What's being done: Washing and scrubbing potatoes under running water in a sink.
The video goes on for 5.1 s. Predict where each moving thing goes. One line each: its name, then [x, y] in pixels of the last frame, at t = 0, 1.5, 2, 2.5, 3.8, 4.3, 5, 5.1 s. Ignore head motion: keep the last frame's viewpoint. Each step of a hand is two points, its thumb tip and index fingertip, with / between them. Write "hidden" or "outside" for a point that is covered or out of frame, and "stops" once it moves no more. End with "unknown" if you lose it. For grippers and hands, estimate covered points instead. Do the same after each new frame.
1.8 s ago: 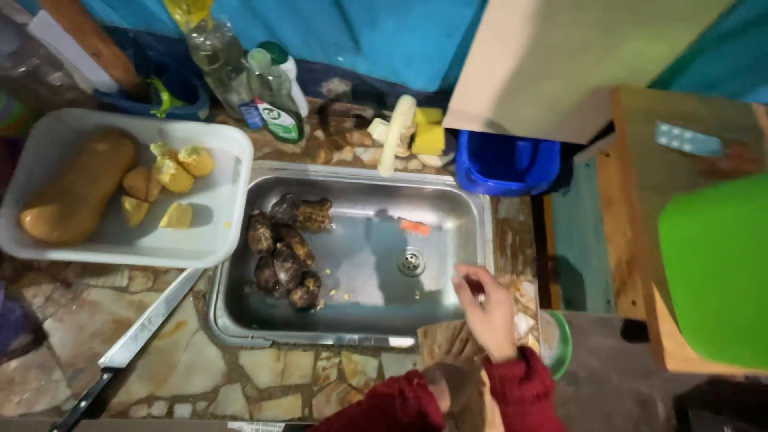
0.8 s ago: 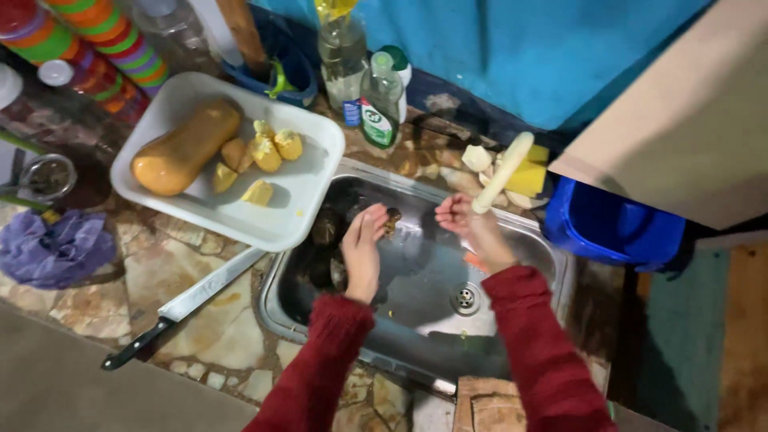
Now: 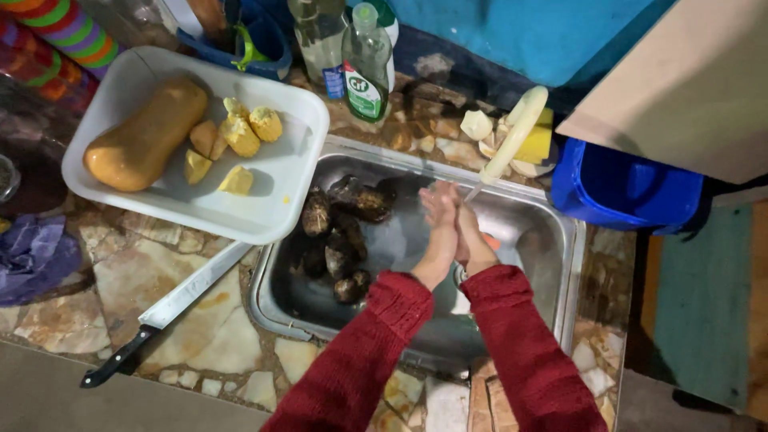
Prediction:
oval muddy potato: [338, 256] [338, 256] [338, 256] [336, 262] [358, 259] [446, 246] [441, 251] [443, 256]
small orange scrub brush: [490, 242] [452, 216] [443, 210] [441, 230] [414, 120] stops
left hand: [447, 198]/[451, 184] [373, 280]/[375, 277] [339, 281]/[338, 279] [339, 273]/[321, 261] [373, 265]/[364, 253] [447, 219]/[451, 211] [447, 223]/[446, 228] [449, 229]/[447, 233]
right hand: [451, 189]/[436, 186] [437, 218]/[444, 224] [430, 212]/[438, 211] [444, 228]/[441, 221] [395, 174]/[402, 167] [457, 207]/[445, 212] [458, 227]/[456, 221] [460, 233]/[460, 226]

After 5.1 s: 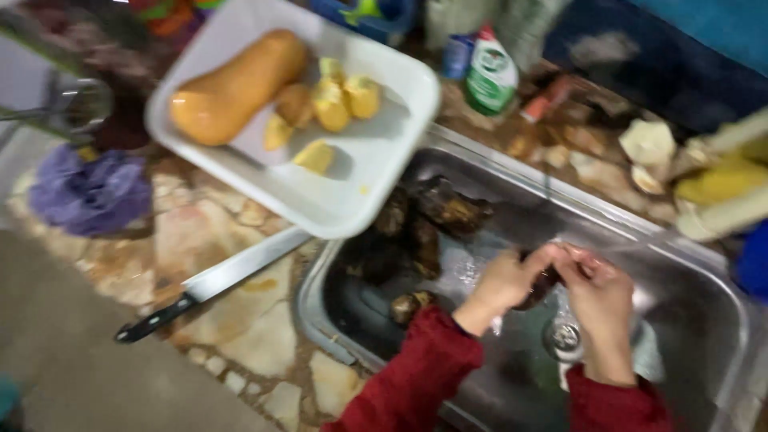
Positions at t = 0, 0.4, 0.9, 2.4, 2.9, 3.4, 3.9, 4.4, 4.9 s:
oval muddy potato: [536, 283] [536, 267] [546, 253] [560, 246] [558, 254] [550, 260] [554, 249] [547, 251] [563, 254]
left hand: [552, 247]/[543, 252] [526, 233]/[543, 237] [550, 269]/[560, 228] [512, 230]/[530, 234] [525, 243]/[536, 235] [547, 255]/[554, 255] [548, 250]/[550, 226] [534, 240]/[541, 225] [535, 261]/[538, 230]
right hand: [562, 256]/[563, 247] [566, 253]/[551, 258] [541, 239]/[553, 223] [545, 252]/[591, 211] [570, 243]/[577, 228] [588, 237]/[565, 223] [587, 237]/[565, 231] [574, 240]/[570, 221] [554, 246]/[574, 220]

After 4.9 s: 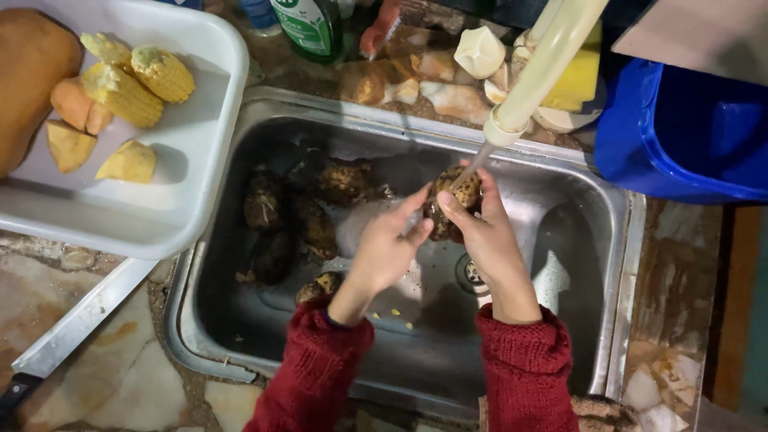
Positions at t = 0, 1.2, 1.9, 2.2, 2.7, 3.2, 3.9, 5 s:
oval muddy potato: [454, 203] [436, 227] [418, 218] [426, 228] [428, 235] [427, 225] [420, 217] [408, 212]
small orange scrub brush: [380, 28] [449, 200] [449, 194] [422, 198] [432, 198] [442, 197] [431, 187] [420, 222]
left hand: [429, 216]/[428, 184] [408, 213]/[406, 187] [405, 192]/[415, 187] [411, 201]/[431, 200] [409, 210]/[432, 207] [407, 204]/[418, 191] [392, 203]/[416, 197] [392, 195]/[408, 192]
right hand: [443, 197]/[460, 165] [442, 193]/[435, 185] [447, 204]/[456, 185] [426, 208]/[427, 189] [430, 213]/[431, 197] [436, 213]/[439, 198] [428, 204]/[425, 194] [432, 228]/[427, 219]

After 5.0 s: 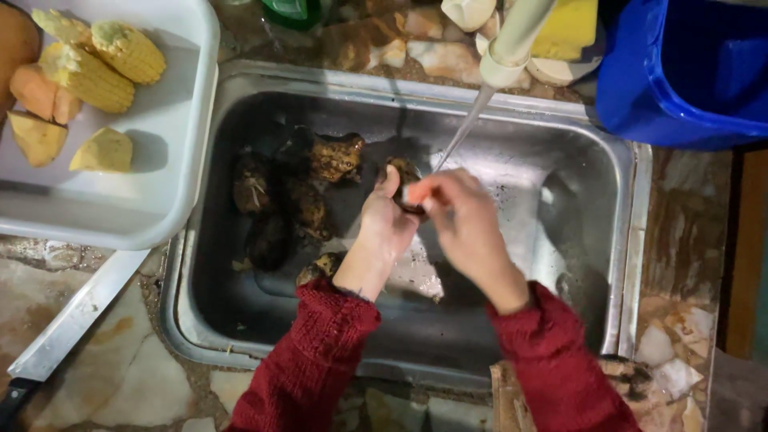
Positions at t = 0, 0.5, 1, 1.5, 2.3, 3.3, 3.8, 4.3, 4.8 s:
oval muddy potato: [406, 185] [408, 184] [413, 181] [417, 179] [419, 176] [436, 178] [439, 189] stops
small orange scrub brush: [419, 193] [424, 191] [429, 181] [439, 183] [450, 175] [444, 181] [456, 167] [463, 159] [447, 157]
left hand: [388, 168]/[405, 164] [405, 165]/[397, 163] [402, 168]/[396, 151] [411, 166]/[402, 152] [410, 161]/[403, 148] [448, 209]/[432, 142] [450, 219]/[441, 152] [452, 221]/[438, 158] [447, 219]/[426, 158]
right hand: [432, 199]/[426, 189] [437, 194]/[431, 185] [438, 189]/[431, 178] [444, 193]/[440, 181] [449, 188]/[443, 174] [451, 185]/[449, 172] [452, 186]/[448, 170] [462, 173]/[468, 159] [459, 171]/[460, 156]

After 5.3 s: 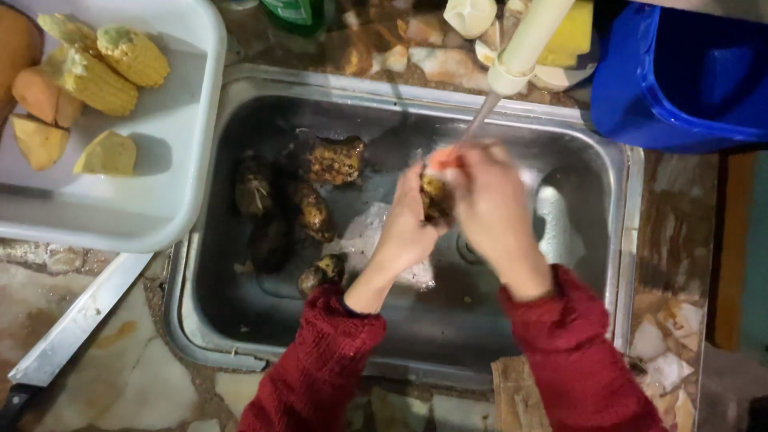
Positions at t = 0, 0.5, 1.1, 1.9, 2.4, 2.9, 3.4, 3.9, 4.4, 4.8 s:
oval muddy potato: [436, 196] [433, 195] [428, 198] [461, 200] [425, 186] [427, 192] [437, 187] [417, 182] [422, 174] [411, 172]
small orange scrub brush: [444, 161] [451, 168] [428, 199] [500, 195] [467, 222] stops
tan checked towel: [517, 396] [517, 396] [517, 396] [517, 396] [517, 396] [624, 403] [665, 399] stops
left hand: [439, 221]/[430, 159] [448, 219]/[426, 162] [446, 216]/[431, 162] [455, 198]/[465, 193] [420, 174]/[441, 173] [413, 175]/[441, 176] [422, 174]/[450, 166] [431, 179]/[412, 167] [428, 183]/[410, 151] [426, 177]/[412, 152]
right hand: [451, 177]/[446, 164] [452, 188]/[447, 171] [448, 200]/[440, 184] [499, 214]/[503, 193] [587, 329]/[582, 301] [706, 418]/[717, 403] [496, 211]/[500, 181] [454, 167]/[450, 170] [443, 141]/[435, 149] [438, 140]/[438, 165]

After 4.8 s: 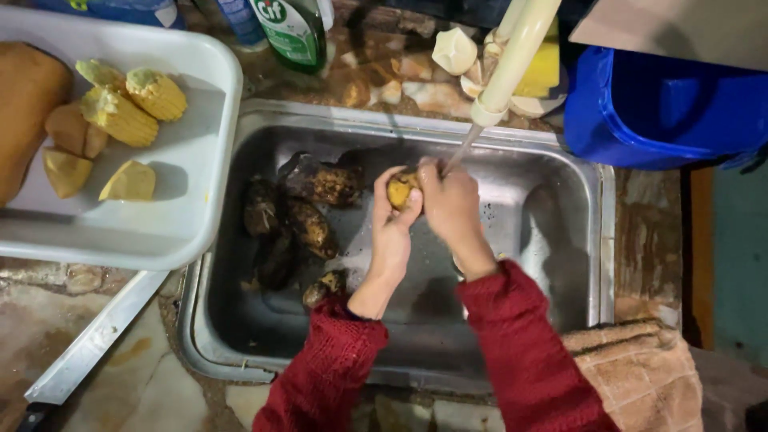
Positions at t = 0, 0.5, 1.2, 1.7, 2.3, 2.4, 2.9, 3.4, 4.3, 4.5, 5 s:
oval muddy potato: [404, 191] [425, 197] [415, 198] [426, 198] [421, 190] [422, 190] [418, 188] [414, 200] [419, 202] [421, 209] [429, 186]
left hand: [418, 195]/[405, 173] [437, 217]/[425, 175] [431, 211]/[417, 174] [437, 212]/[419, 177] [415, 195]/[408, 173] [417, 196]/[409, 173] [419, 198]/[405, 171] [411, 191]/[419, 184] [403, 188]/[413, 178] [407, 191]/[418, 180] [428, 196]/[418, 166]
right hand: [428, 161]/[428, 184] [406, 182]/[422, 204] [428, 162]/[438, 175] [427, 172]/[431, 174] [442, 175]/[425, 161] [451, 173]/[428, 162] [441, 182]/[420, 164] [421, 170]/[415, 173] [416, 177]/[420, 166] [416, 154]/[422, 168] [450, 170]/[437, 166]

